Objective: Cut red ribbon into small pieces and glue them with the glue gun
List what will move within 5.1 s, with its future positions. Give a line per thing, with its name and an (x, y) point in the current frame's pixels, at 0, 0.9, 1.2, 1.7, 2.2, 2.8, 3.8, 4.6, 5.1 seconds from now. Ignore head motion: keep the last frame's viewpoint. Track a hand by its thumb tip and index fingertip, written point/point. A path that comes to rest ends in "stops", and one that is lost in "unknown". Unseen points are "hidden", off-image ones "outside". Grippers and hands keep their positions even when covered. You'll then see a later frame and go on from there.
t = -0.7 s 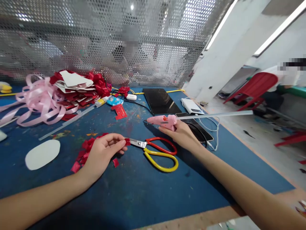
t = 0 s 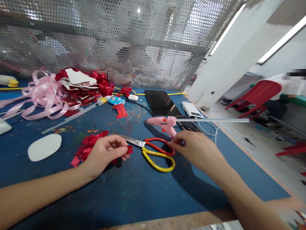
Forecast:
small red ribbon piece: (130, 149) (138, 164) (138, 165) (137, 163) (137, 164) (136, 166) (137, 166) (131, 152) (131, 150)
left hand: (129, 147)/(126, 147) (136, 161)/(134, 162) (137, 162)/(135, 162) (133, 161)/(134, 155) (132, 163)/(134, 156) (129, 164)/(133, 160) (130, 165)/(132, 163) (127, 153)/(127, 143) (128, 151)/(127, 142)
right hand: (169, 141)/(174, 146) (142, 163)/(139, 163) (143, 164)/(139, 164) (143, 163)/(139, 165) (142, 165)/(139, 167) (139, 166)/(140, 167) (143, 165)/(144, 169) unknown

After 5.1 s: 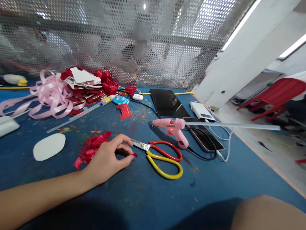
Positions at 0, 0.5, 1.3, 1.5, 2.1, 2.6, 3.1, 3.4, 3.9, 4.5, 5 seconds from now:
small red ribbon piece: (135, 155) (134, 150) (135, 157) (136, 158) (136, 162) (135, 161) (135, 161) (134, 160) (108, 118) (110, 121) (110, 121)
left hand: (131, 155)/(131, 146) (129, 150)/(127, 144) (129, 156)/(130, 155) (129, 157)/(130, 158) (130, 160)/(131, 163) (131, 159)/(132, 159) (131, 159)/(132, 158) (131, 157)/(132, 158) (108, 116)/(105, 109) (102, 116)/(110, 113) (117, 164)/(120, 158)

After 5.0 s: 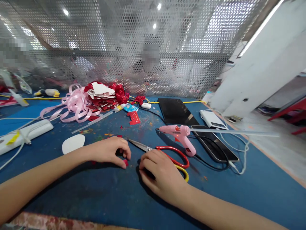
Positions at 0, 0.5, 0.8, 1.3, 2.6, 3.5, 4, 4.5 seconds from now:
pink hot glue gun: (179, 132) (179, 132) (179, 132) (179, 132) (158, 164) (158, 164) (158, 164) (164, 143)
small red ribbon piece: (126, 162) (132, 153) (133, 150) (135, 146) stops
left hand: (126, 164)/(128, 159) (133, 153)/(130, 154) (134, 151)/(129, 148) (135, 144)/(132, 137) (133, 141)/(126, 133) stops
right hand: (142, 169)/(140, 171) (141, 171)/(139, 172) (140, 173)/(141, 174) (181, 154)/(191, 162) (161, 156)/(158, 159) (160, 156)/(161, 163) (160, 156)/(162, 164) (173, 151)/(168, 141)

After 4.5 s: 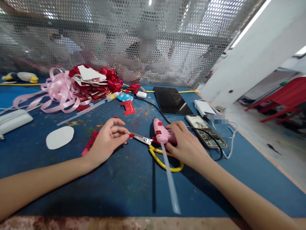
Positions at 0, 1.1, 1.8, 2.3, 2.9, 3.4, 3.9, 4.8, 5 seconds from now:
small red ribbon piece: (131, 136) (142, 165) (143, 162) (143, 161) (143, 158) stops
left hand: (129, 134)/(123, 125) (141, 161)/(139, 143) (138, 157)/(142, 154) (140, 159)/(142, 160) (139, 156)/(140, 157) (140, 157)/(139, 158) (139, 157)/(138, 158) (139, 155)/(140, 153) (137, 155)/(140, 154)
right hand: (171, 140)/(165, 131) (146, 166)/(144, 170) (148, 163)/(146, 166) (148, 161)/(146, 165) (146, 158)/(145, 159) stops

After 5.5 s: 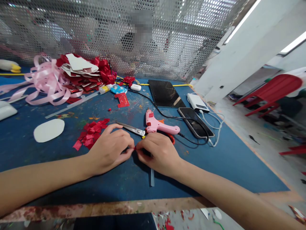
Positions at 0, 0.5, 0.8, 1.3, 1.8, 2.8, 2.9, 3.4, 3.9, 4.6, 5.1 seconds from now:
pink hot glue gun: (155, 124) (155, 124) (155, 124) (155, 124) (155, 124) (154, 121) (154, 122) (154, 121) (152, 121) (160, 120) (160, 120)
small red ribbon piece: (135, 148) (107, 103) (108, 109) hidden hidden hidden hidden hidden hidden hidden (112, 109)
left hand: (131, 146)/(131, 150) (106, 106)/(103, 98) (105, 107)/(105, 100) (106, 108)/(109, 107) (99, 104)/(103, 107) (109, 112)/(109, 114) (110, 118)/(111, 116) (104, 100)/(106, 107) (103, 104)/(109, 105) (110, 112)/(110, 116) (127, 141)/(126, 144)
right hand: (139, 147)/(138, 149) (145, 142)/(149, 146) (147, 139)/(151, 143) (150, 138)/(153, 142) (152, 138)/(156, 141) (157, 125)/(158, 126) (156, 126)/(157, 126) (155, 127)/(156, 129) (155, 127)/(155, 128) (169, 121)/(167, 115) (213, 144)/(219, 128)

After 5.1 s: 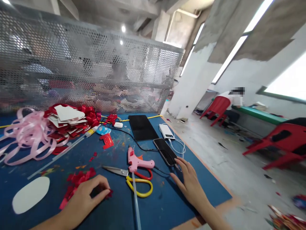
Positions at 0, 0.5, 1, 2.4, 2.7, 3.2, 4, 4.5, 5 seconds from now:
small red ribbon piece: (109, 193) (111, 178) (112, 183) (113, 186) (113, 187) (113, 188) (113, 188) (113, 188) hidden
left hand: (109, 189)/(109, 191) (112, 175)/(111, 175) (113, 180)/(111, 181) (113, 183)/(112, 187) (113, 183)/(112, 188) (113, 184)/(112, 189) (113, 185)/(113, 190) (113, 185)/(112, 189) (114, 196)/(116, 201)
right hand: (172, 173)/(174, 159) (139, 166)/(134, 156) (143, 169)/(130, 155) (141, 168)/(131, 152) (141, 168)/(133, 155) (140, 168)/(130, 151) (140, 169)/(130, 154) (141, 168)/(131, 149) (171, 162)/(177, 145)

